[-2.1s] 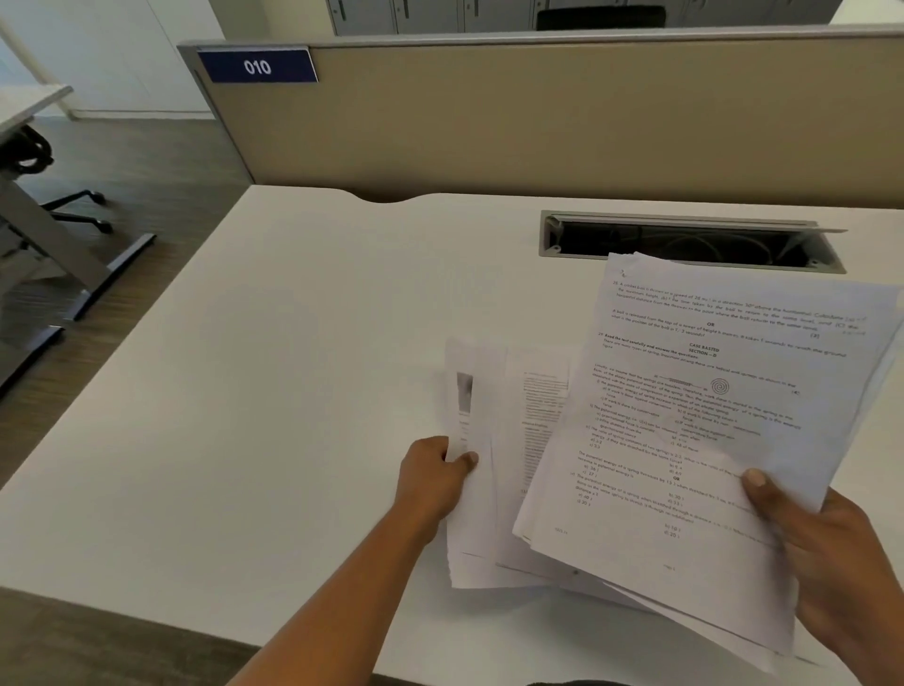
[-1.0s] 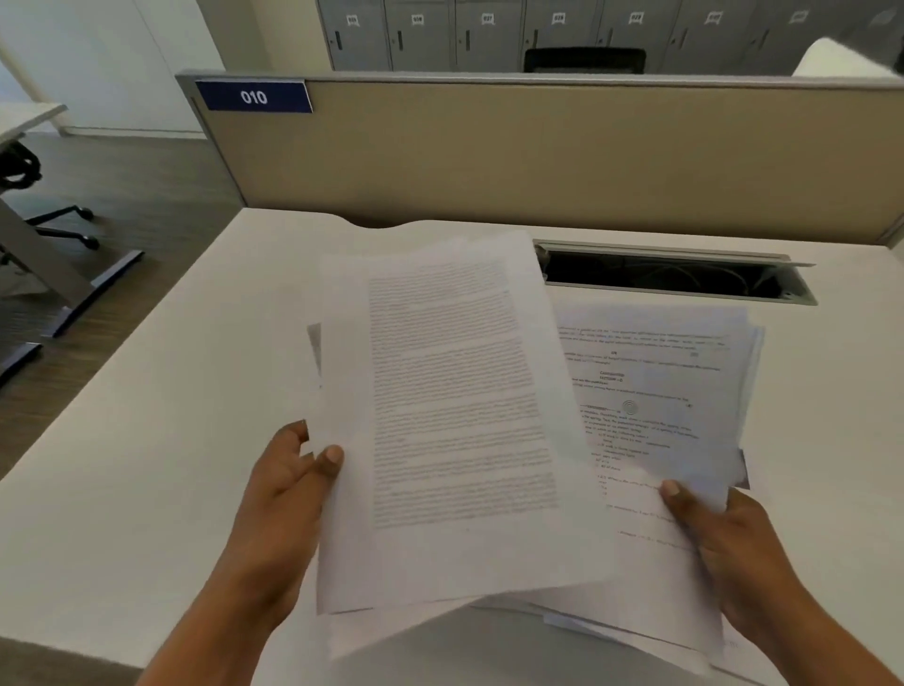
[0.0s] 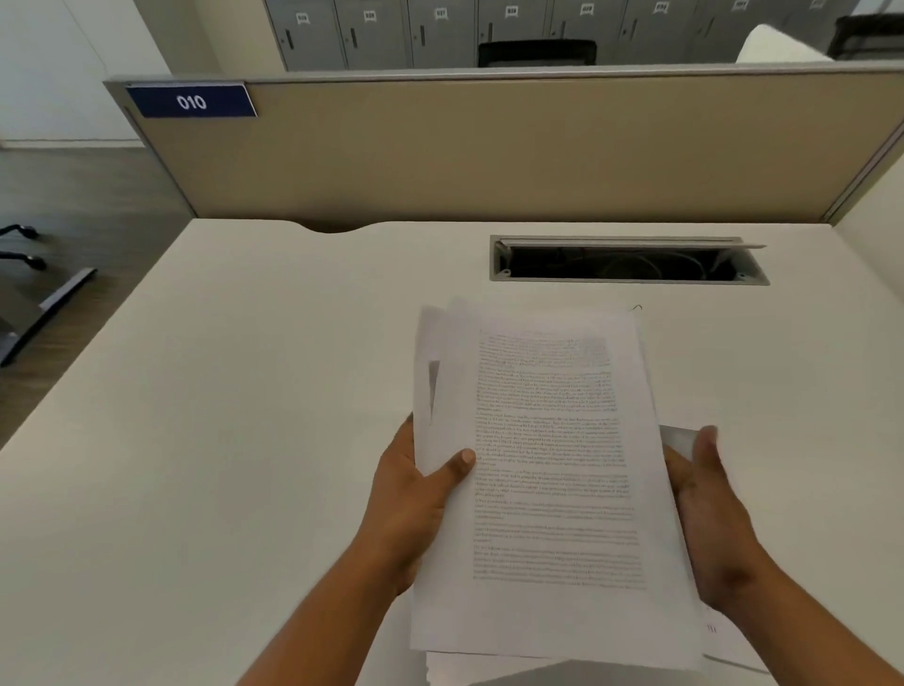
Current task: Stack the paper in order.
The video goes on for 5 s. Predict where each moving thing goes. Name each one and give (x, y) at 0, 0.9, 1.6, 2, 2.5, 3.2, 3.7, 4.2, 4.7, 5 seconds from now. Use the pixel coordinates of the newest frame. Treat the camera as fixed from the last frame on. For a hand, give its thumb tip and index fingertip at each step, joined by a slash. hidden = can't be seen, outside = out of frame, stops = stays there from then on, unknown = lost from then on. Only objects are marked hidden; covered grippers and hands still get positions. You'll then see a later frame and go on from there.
stack of printed papers: (548, 481) (589, 362) (563, 368) (535, 440) (425, 450) (415, 457) (415, 454) (387, 438) (419, 431) (423, 405)
sheets with two eye photos: (692, 431) (692, 431) (692, 431) (692, 431) (656, 519) (638, 517) (609, 517) (670, 476) (694, 386) (585, 413)
left hand: (479, 443)/(460, 408) (519, 349)/(510, 316) (500, 374)/(498, 368) (469, 449)/(473, 441) (378, 471)/(380, 464) (371, 477)/(371, 467) (372, 474)/(372, 462) (347, 458)/(348, 451) (384, 437)/(386, 434) (448, 434)/(448, 428)
right hand: (675, 421)/(599, 438) (628, 384)/(633, 337) (619, 402)/(605, 400) (608, 457)/(584, 456) (670, 535)/(757, 545) (704, 533)/(718, 544) (641, 533)/(700, 516) (713, 500)/(718, 495) (750, 439)/(730, 415) (649, 432)/(645, 415)

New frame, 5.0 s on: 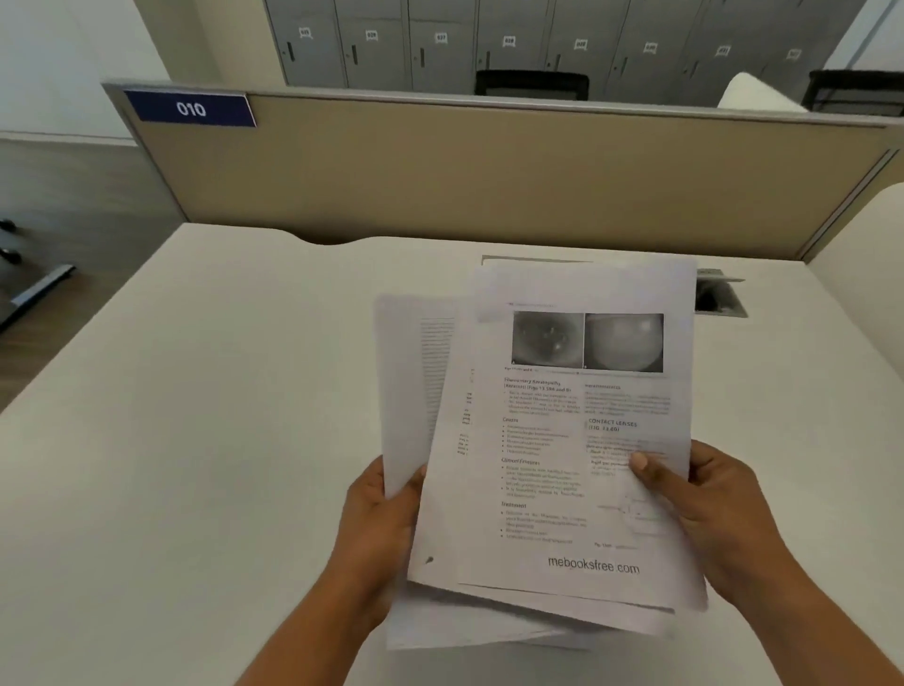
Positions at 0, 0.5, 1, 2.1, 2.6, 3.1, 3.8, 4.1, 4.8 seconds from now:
stack of printed papers: (412, 424) (548, 433) (630, 328) (592, 434) (565, 430) (597, 510) (623, 502) (629, 502) (661, 495)
sheets with two-column text: (501, 600) (501, 600) (501, 600) (501, 600) (501, 600) (501, 600) (480, 495) (484, 508) (423, 374)
left hand: (436, 454)/(435, 448) (417, 412)/(470, 425) (511, 409)/(520, 378) (499, 443)/(505, 430) (501, 440)/(508, 428) (480, 518)/(426, 497) (490, 531)/(448, 514) (451, 500)/(447, 529) (337, 391)/(359, 385)
right hand: (633, 459)/(629, 441) (606, 463)/(599, 445) (629, 437)/(652, 382) (613, 472)/(636, 424) (620, 471)/(611, 465) (624, 529)/(616, 514) (655, 527)/(649, 503) (664, 526)/(659, 502) (701, 518)/(690, 499)

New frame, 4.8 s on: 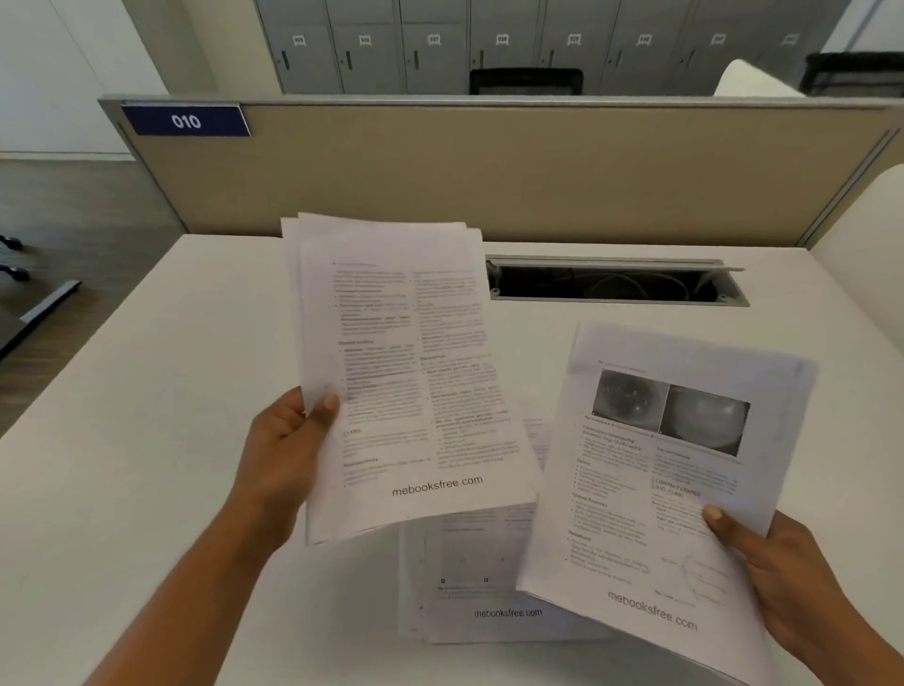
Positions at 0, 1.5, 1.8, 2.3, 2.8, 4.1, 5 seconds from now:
stack of printed papers: (664, 488) (572, 496) (625, 502) (632, 509) (638, 520) (549, 490) (555, 390)
sheets with one eye photo: (480, 566) (480, 566) (480, 566) (453, 504) (453, 501) hidden hidden
left hand: (334, 395)/(355, 388) (500, 471)/(507, 462) (466, 479)/(466, 508) (436, 515)/(379, 498) (416, 502)/(400, 500) (460, 481)/(439, 440) (514, 399)/(499, 363)
right hand: (704, 511)/(694, 492) (635, 498)/(617, 480) (675, 515)/(659, 500) (685, 528)/(671, 511) (698, 542)/(680, 521) (610, 515)/(600, 512) (587, 406)/(594, 372)

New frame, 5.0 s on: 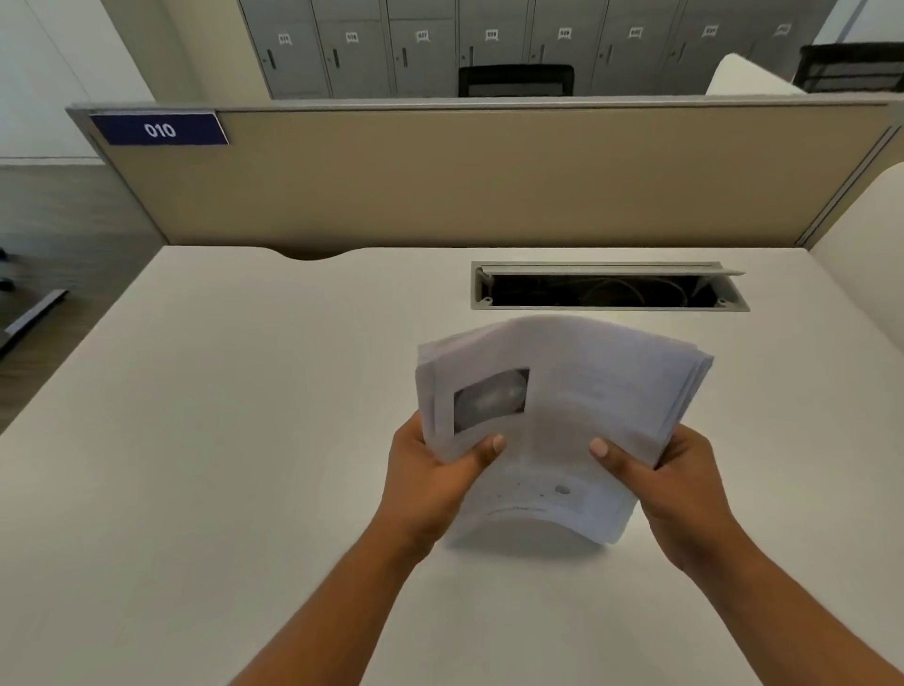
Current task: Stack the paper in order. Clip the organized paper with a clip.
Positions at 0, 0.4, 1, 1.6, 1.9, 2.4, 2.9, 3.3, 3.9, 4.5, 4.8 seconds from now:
stack of printed papers: (551, 424) (543, 404) (546, 432) (544, 453) (577, 303) (577, 352) (573, 352) (559, 363) (558, 354) (516, 448) (511, 449)
left hand: (507, 433)/(491, 392) (454, 316)/(497, 345) (505, 376)/(506, 348) (482, 366)/(478, 359) (519, 368)/(518, 340) (516, 357)/(518, 316) (509, 362)/(516, 344) (504, 379)/(516, 354) (509, 374)/(512, 350) (468, 397)/(473, 412) (465, 402)/(477, 406)
right hand: (586, 446)/(592, 405) (656, 336)/(615, 339) (690, 363)/(620, 360) (591, 432)/(579, 423) (614, 344)/(613, 315) (594, 370)/(608, 323) (581, 380)/(591, 331) (574, 392)/(575, 365) (578, 384)/(584, 347) (583, 403)/(587, 399) (616, 332)/(625, 341)

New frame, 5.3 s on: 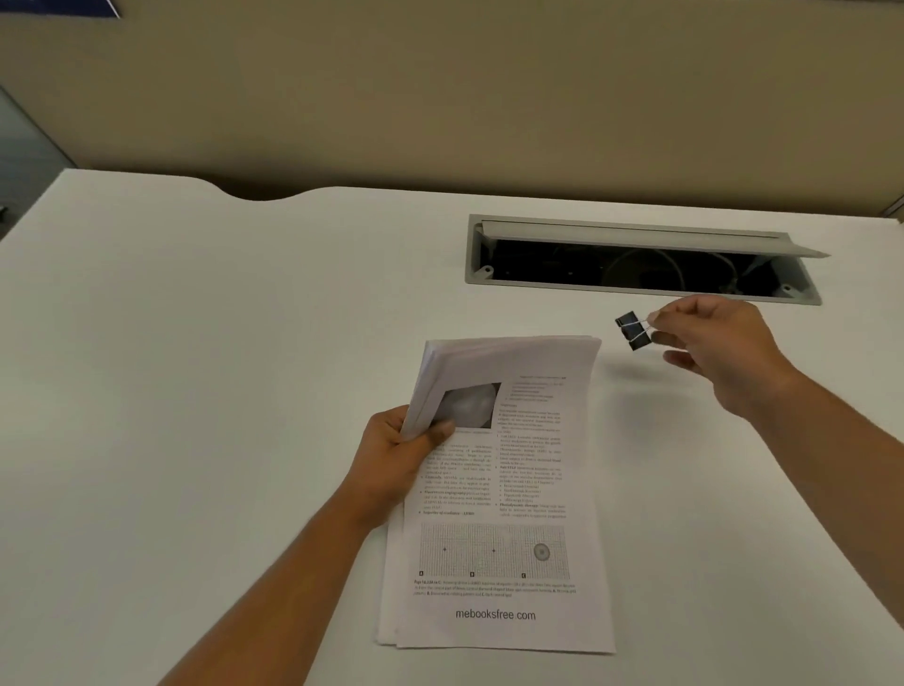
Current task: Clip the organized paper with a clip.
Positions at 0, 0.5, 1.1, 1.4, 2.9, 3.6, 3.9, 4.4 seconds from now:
stack of printed papers: (497, 488) (491, 490) (493, 488) (487, 493) (490, 476) (447, 411) (393, 331) (379, 316)
black binder clip: (634, 331) (519, 448) (513, 435) (513, 365) (491, 331) (411, 268) (359, 208) (341, 207)
left hand: (449, 424)/(456, 428) (448, 410)/(453, 416) (449, 344)/(459, 327) (448, 352)/(462, 334) (461, 346)/(461, 334) (367, 385)/(377, 373) (326, 320)/(323, 306) (323, 311)/(292, 296)
right hand: (647, 317)/(652, 318) (538, 447)/(539, 436) (528, 463)/(535, 427) (530, 381)/(540, 357) (570, 327)/(561, 282) (518, 378)/(501, 368) (457, 307)/(451, 307) (439, 332)/(449, 301)

